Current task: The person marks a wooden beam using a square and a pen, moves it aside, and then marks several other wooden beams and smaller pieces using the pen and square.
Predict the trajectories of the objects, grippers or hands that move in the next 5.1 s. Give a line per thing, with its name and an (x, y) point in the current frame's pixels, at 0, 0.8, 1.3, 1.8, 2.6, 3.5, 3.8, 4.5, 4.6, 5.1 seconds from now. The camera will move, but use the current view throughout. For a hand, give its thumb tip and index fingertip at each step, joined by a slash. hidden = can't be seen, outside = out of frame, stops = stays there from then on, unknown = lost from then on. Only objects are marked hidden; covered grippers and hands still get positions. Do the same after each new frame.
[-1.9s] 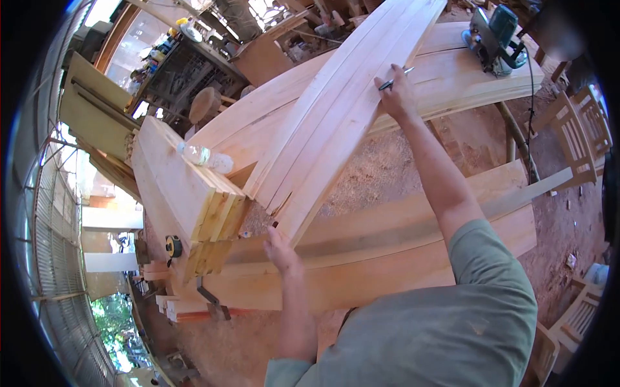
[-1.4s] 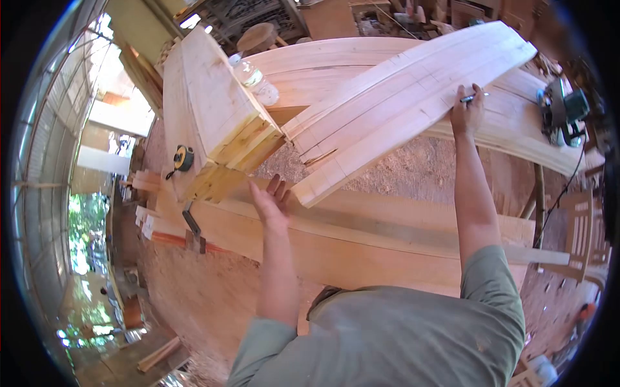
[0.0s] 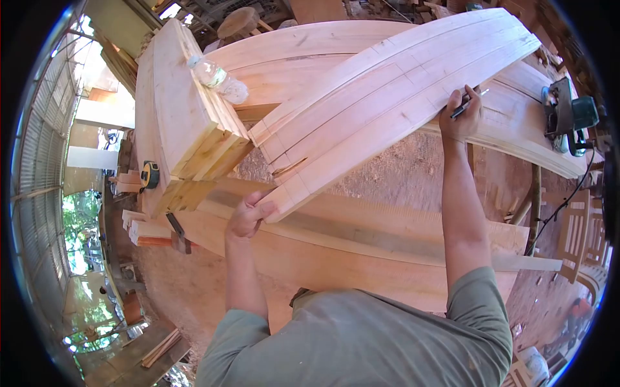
long pale wooden beam: (392, 131) (426, 146) (340, 202) (340, 202) (340, 202) (340, 202) hidden hidden hidden hidden
black and silver pen: (467, 104) (469, 105) (311, 289) (224, 347) (180, 328) (141, 287) (134, 267) (127, 202) (125, 196) (128, 186)
left hand: (272, 206)/(279, 192) (249, 199)/(255, 199) (298, 276)/(297, 270) (267, 307)/(269, 304) (198, 291)/(201, 294) (166, 270)/(171, 273) (159, 250)/(161, 254) (148, 206)/(151, 206) (145, 203)/(148, 202) (147, 200)/(151, 198)
right hand: (455, 90)/(465, 87) (458, 95)/(464, 92) (298, 284)/(298, 282) (222, 355)/(227, 348) (181, 334)/(184, 331) (140, 293)/(144, 290) (133, 271)/(137, 269) (123, 206)/(127, 204) (122, 201)/(126, 199) (124, 189)/(129, 188)

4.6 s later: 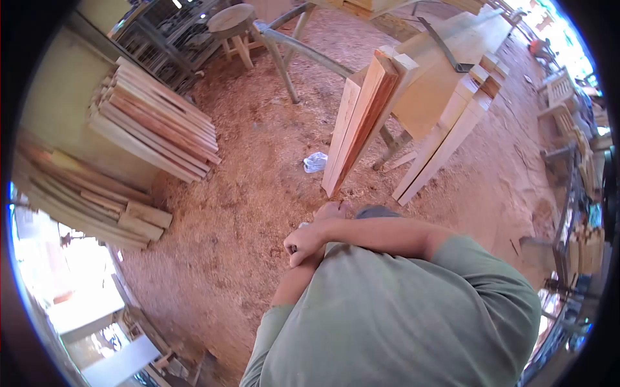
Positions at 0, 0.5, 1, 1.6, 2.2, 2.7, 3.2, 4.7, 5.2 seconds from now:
black and silver pen: (292, 249) (278, 220) (288, 197) (288, 205) (298, 203) (441, 74) (411, 64) (426, 247) (440, 252)
reddish wooden beam with pale end: (380, 116) (380, 116) (380, 116) (380, 116) (380, 116) (380, 116) (383, 115) (385, 231) (387, 232)
reddish wooden beam with brown end: (364, 116) (364, 116) (364, 116) (364, 116) (364, 116) (364, 116) (366, 125) (313, 229) (378, 154)
left hand: (348, 203)/(340, 211) (345, 195)/(335, 201) (353, 184)/(341, 190) (342, 184)/(331, 191) (338, 190)/(327, 196) (325, 110)/(319, 121) (382, 90)/(373, 86) (310, 266)/(278, 238) (406, 127)/(407, 121)
right hand: (295, 265)/(296, 256) (275, 236)/(278, 227) (285, 213)/(286, 207) (280, 224)/(288, 214) (288, 222)/(295, 210) (419, 59)/(424, 56) (397, 58)/(404, 58) (409, 250)/(412, 244) (426, 255)/(429, 248)

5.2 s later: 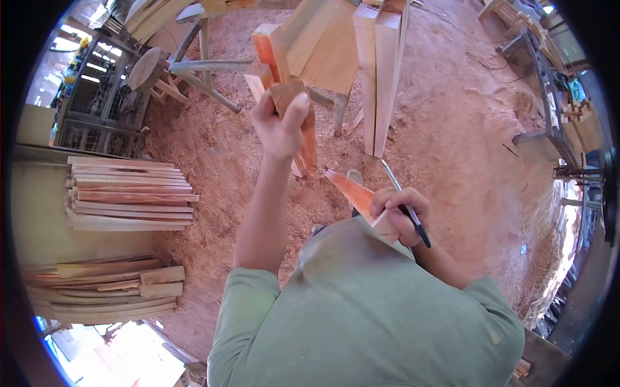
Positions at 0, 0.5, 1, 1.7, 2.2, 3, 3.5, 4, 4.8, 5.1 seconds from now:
black and silver pen: (405, 203) (428, 163) (385, 193) (392, 227) (389, 218) (385, 217) (388, 214) (426, 204) (401, 193) (363, 192)
reddish wooden beam with pale end: (358, 197) (371, 188) (354, 195) (357, 204) (354, 200) (346, 204) (349, 201) (333, 206) (299, 221) (300, 237)
reddish wooden beam with brown end: (303, 131) (321, 98) stops
left hand: (300, 95)/(301, 89) (335, 116)/(326, 111) (341, 184)/(363, 186) (344, 206)/(359, 210) (340, 201)/(356, 207) (338, 207)/(365, 206) (341, 205)/(368, 205) (331, 201)/(350, 209) (281, 219)/(312, 223) (269, 253)/(301, 254)
right hand: (392, 213)/(390, 205) (415, 183)/(417, 155) (371, 205)/(370, 191) (367, 244)/(377, 223) (363, 237)/(374, 216) (358, 240)/(369, 208) (364, 237)/(373, 207) (426, 192)/(407, 187) (391, 182)/(380, 181) (353, 189)/(347, 191)

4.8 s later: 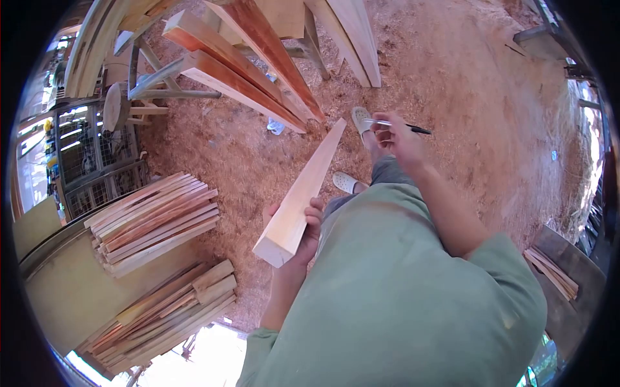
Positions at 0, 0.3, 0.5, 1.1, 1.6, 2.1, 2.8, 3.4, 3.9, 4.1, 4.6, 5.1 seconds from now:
black and silver pen: (405, 127) (367, 132) (355, 137) (355, 139) (372, 147) (359, 85) outside outside outside (345, 69) (345, 154) (324, 177)
reddish wooden beam with pale end: (305, 189) (315, 204) (317, 206) (317, 209) (314, 200) (323, 121) (331, 41) (320, 40) stops
reddish wooden beam with brown end: (276, 53) (276, 53) (276, 53) (276, 53) (276, 53) (276, 53) (262, 67) (254, 157) (297, 179) (296, 176) (300, 176) (305, 178)
left hand: (275, 202)/(312, 193) (281, 236)/(315, 226) (281, 241)/(316, 229) (273, 247)/(309, 238) (274, 239)/(308, 227) (299, 108)/(335, 99) (238, 25)/(222, 29) (248, 182)/(212, 157) (321, 219)/(285, 215) (322, 217)/(286, 217) (335, 228)/(309, 219) (322, 230)/(304, 216)
right hand: (389, 117)/(376, 119) (355, 133)/(350, 136) (344, 136)/(341, 142) (343, 140)/(341, 145) (362, 144)/(359, 148) (342, 126)/(326, 65) outside outside (325, 3)/outside (314, 70)/(314, 58) (324, 161)/(323, 161) (322, 205)/(302, 164)

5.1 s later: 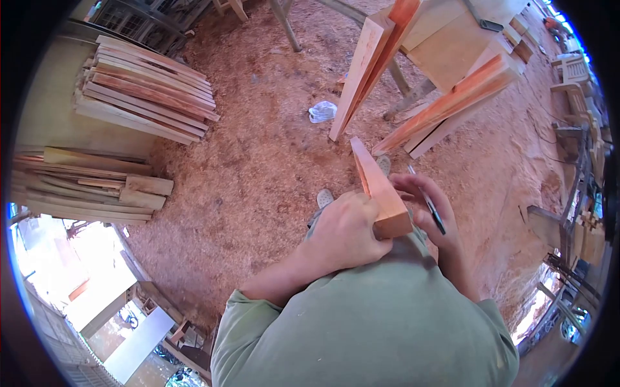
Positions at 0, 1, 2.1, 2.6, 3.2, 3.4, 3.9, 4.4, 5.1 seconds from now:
black and silver pen: (427, 200) (436, 211) (371, 163) (362, 164) (363, 213) (391, 209) (449, 210) hidden hidden
reddish wooden beam with pale end: (448, 106) (448, 106) (448, 106) (448, 106) (448, 106) (448, 106) (448, 106) (448, 106) (460, 95)
reddish wooden beam with brown end: (376, 184) (390, 186) (305, 220) (295, 228) (315, 212) (370, 193) (436, 162) (454, 197) (393, 160)
left hand: (387, 235)/(377, 214) (396, 240)/(394, 215) (279, 241)/(286, 242) (245, 272)/(257, 259) (306, 265)/(299, 235) (368, 259)/(362, 221) (353, 245)/(348, 232) (367, 209)/(355, 167) (362, 190)/(352, 178)
right hand: (418, 218)/(407, 177) (429, 237)/(417, 194) (360, 158)/(355, 160) (349, 161)/(344, 164) (357, 203)/(355, 197) (362, 207)/(379, 197) (431, 187)/(448, 176) (517, 313)/(531, 252) (489, 131)/(486, 128)

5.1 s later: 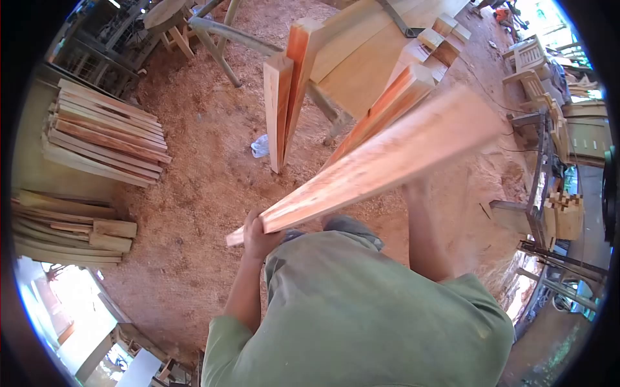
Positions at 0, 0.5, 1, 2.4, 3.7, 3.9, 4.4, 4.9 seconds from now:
black and silver pen: hidden (372, 139) (469, 231) (534, 179) (511, 33) (505, 28) (500, 15) (496, 14)
reddish wooden beam with pale end: (380, 116) (380, 121) (485, 218) (542, 165) (507, 17) (500, 13) (491, 4) (487, 4)
reddish wooden beam with brown end: (334, 186) (282, 173) (298, 152) (476, 72) outside outside outside outside
left hand: (285, 228)/(273, 219) (258, 251)/(245, 247) (284, 236)/(277, 222) (477, 115)/(468, 106) (476, 9)/(467, 5) outside outside outside
right hand: (412, 148)/(412, 144) (362, 130)/(382, 127) (463, 211)/(472, 213) (529, 166)/(534, 170) (504, 24)/(507, 27) (500, 21)/(503, 25) (495, 10)/(497, 12) (492, 7)/(493, 10)

